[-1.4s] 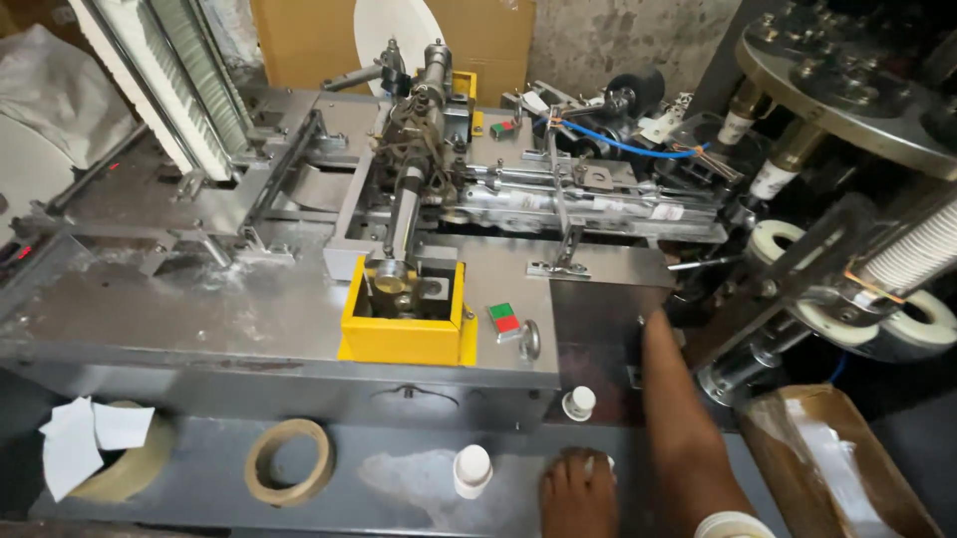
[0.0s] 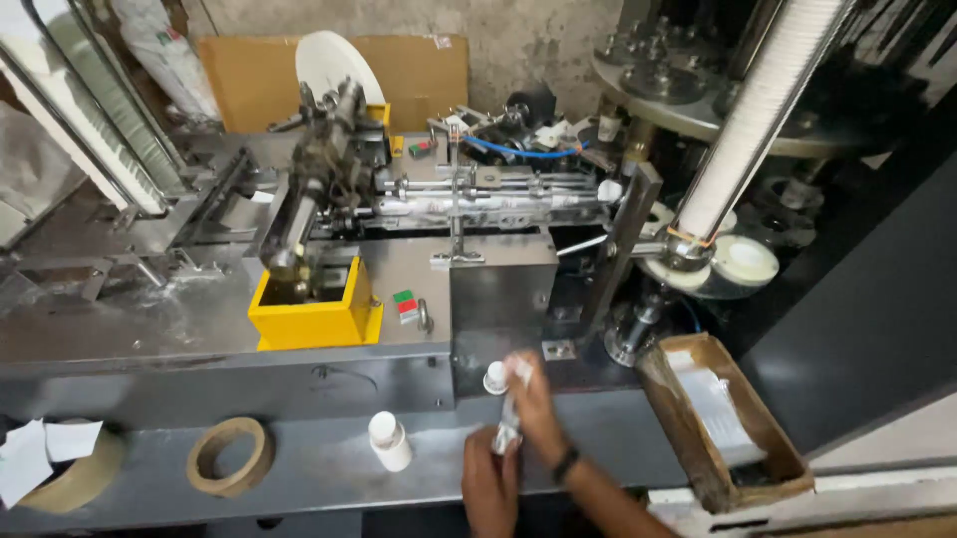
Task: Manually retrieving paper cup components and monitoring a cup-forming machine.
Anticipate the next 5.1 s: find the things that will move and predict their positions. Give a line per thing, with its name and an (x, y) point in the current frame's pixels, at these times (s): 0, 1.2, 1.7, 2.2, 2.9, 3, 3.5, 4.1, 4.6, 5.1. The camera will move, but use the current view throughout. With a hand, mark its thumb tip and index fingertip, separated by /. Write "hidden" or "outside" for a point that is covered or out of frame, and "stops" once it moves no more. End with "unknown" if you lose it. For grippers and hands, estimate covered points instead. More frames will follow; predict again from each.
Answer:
crumpled white paper scrap: (511, 407) outside hidden hidden hidden hidden hidden hidden hidden hidden
stack of white paper cups: (760, 117) (760, 117) (760, 117) (760, 117) (760, 117) (740, 63) outside (382, 494) (461, 365) (415, 374)
right hand: (509, 370)/(507, 369) outside outside outside (718, 196)/(786, 134) (670, 188)/(719, 140) outside (470, 471)/(448, 419) (499, 338)/(514, 285) (404, 422)/(401, 365)

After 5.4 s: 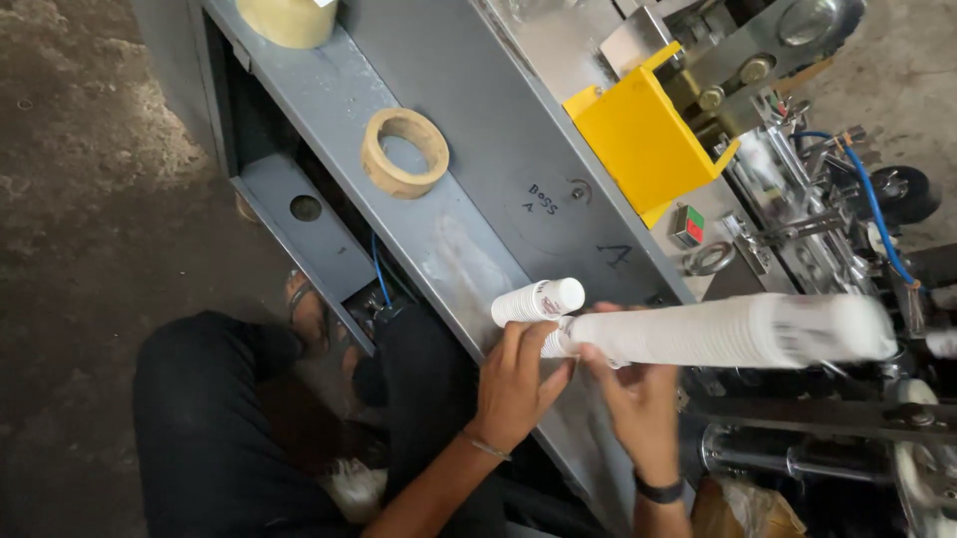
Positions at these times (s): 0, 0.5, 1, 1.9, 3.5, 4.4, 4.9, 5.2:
stack of white paper cups: (718, 332) (639, 367) (733, 380) (654, 362) (594, 407) (593, 410) (592, 407) (608, 402)
left hand: (571, 367)/(550, 324) (593, 395)/(574, 354) (573, 403)/(545, 363) (562, 403)/(544, 370) (566, 438)/(547, 395) (549, 432)/(539, 400) (545, 428)/(540, 401) (539, 427)/(530, 404)
right hand: (587, 353)/(612, 316) (620, 378)/(663, 337) (659, 375)/(713, 351) (618, 376)/(646, 351) unknown

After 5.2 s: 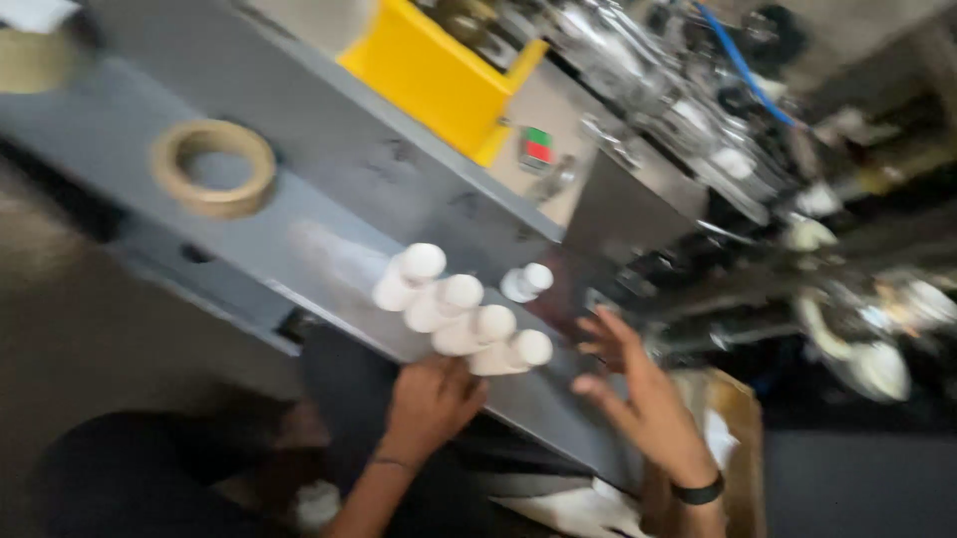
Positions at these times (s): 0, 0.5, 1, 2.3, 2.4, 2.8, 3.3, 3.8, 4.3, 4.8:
stack of white paper cups: (511, 353) (511, 353) (511, 353) (511, 353) (511, 353) (511, 353) (514, 386) (494, 467) (399, 488) hidden
clear plastic sleeve: hidden hidden (631, 456) (456, 433) (449, 408) (497, 404) (518, 379) (493, 457) (399, 485) hidden
clear plastic sleeve: hidden hidden hidden hidden hidden hidden hidden hidden (521, 418) (473, 447)
left hand: (479, 383)/(462, 366) (478, 380)/(458, 363) (611, 466)/(591, 406) (445, 429)/(441, 418) (433, 434)/(435, 424) (485, 438)/(483, 420) (467, 436)/(479, 407) (485, 462)/(495, 434) (380, 456)/(384, 451) (411, 489)/(419, 464)
right hand: (580, 384)/(600, 317) (707, 447)/(708, 433) (671, 438)/(681, 431) (488, 455)/(483, 455) (477, 456)/(469, 454) (512, 430)/(529, 420) (525, 418)/(521, 396) (496, 432)/(494, 420) (524, 456)/(523, 408) (439, 532)/(423, 434)

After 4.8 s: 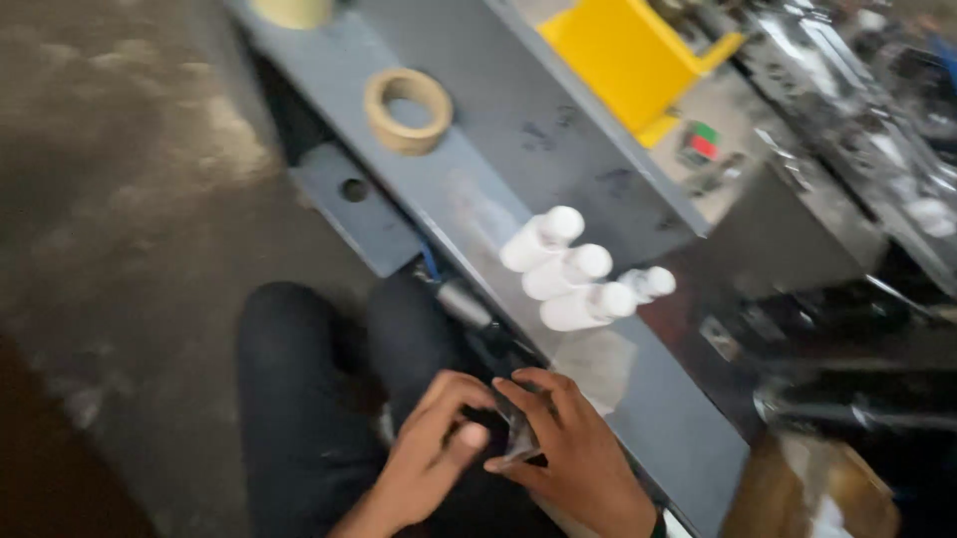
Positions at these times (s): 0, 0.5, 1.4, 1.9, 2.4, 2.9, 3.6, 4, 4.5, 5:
short stack of white paper cups: (588, 306) (588, 306) (588, 306) (572, 362) (508, 404) (472, 428) hidden hidden hidden hidden
clear plastic sleeve: (541, 411) (452, 356) (529, 379) (575, 353) (510, 399) (472, 426) hidden hidden hidden hidden
clear plastic sleeve: hidden hidden hidden hidden hidden hidden (835, 519) (622, 412) (555, 415) (505, 378)
left hand: (481, 422)/(490, 408) (388, 383)/(392, 383) (503, 397)/(504, 386) (518, 396)/(539, 373) (513, 401)/(512, 397) (474, 425)/(475, 419) (518, 513)/(520, 487) (615, 428)/(621, 415) (557, 404)/(533, 411) (516, 412)/(521, 431)
right hand: (490, 473)/(500, 385) (521, 397)/(543, 388) (530, 398)/(544, 397) (571, 387)/(576, 366) (530, 406)/(528, 413) (619, 425)/(621, 415) (860, 526)/(868, 520) (646, 427)/(656, 417) (555, 420)/(567, 408) (514, 429)/(534, 431)

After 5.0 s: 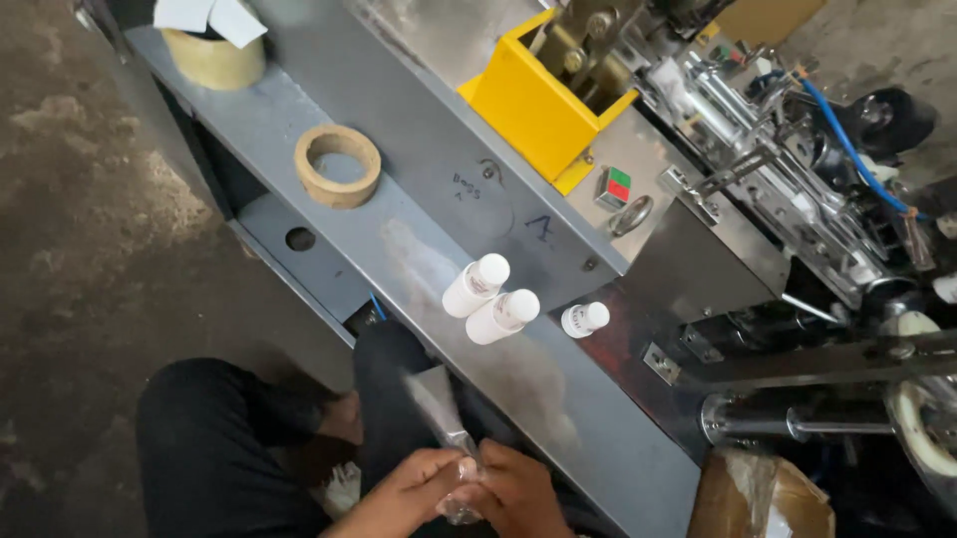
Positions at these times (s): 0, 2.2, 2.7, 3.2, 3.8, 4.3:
short stack of white paper cups: outside outside outside (873, 374) (604, 352) (561, 348)
right hand: (461, 487)/(483, 485) outside outside unknown

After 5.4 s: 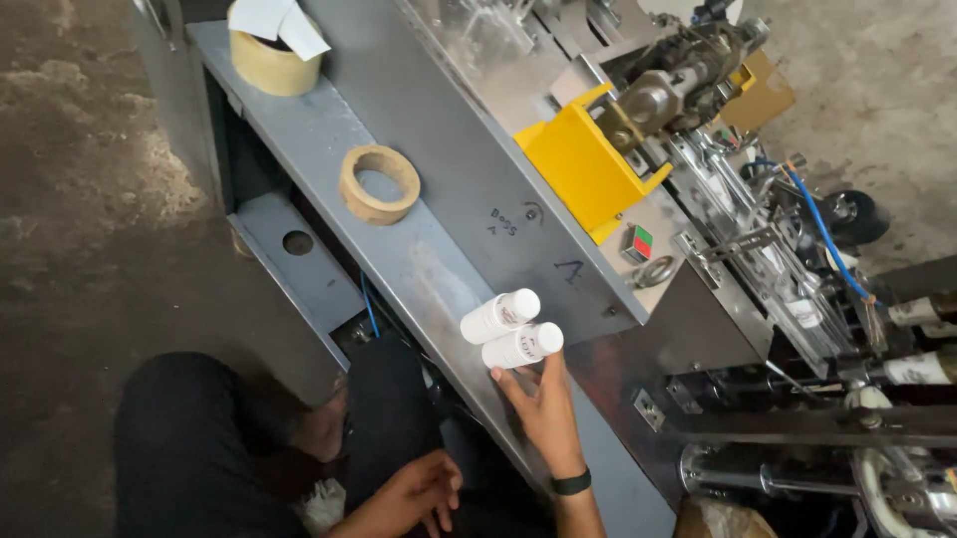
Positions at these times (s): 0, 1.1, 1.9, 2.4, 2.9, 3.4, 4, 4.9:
short stack of white paper cups: (522, 345) (540, 353) stops
few nested white paper cups: hidden outside outside outside (661, 364) (613, 366) stops
right hand: (496, 369)/(530, 330) (541, 387)/(591, 328) outside outside (619, 365)/(666, 351) (521, 362)/(575, 303) outside (537, 451)/(560, 451)

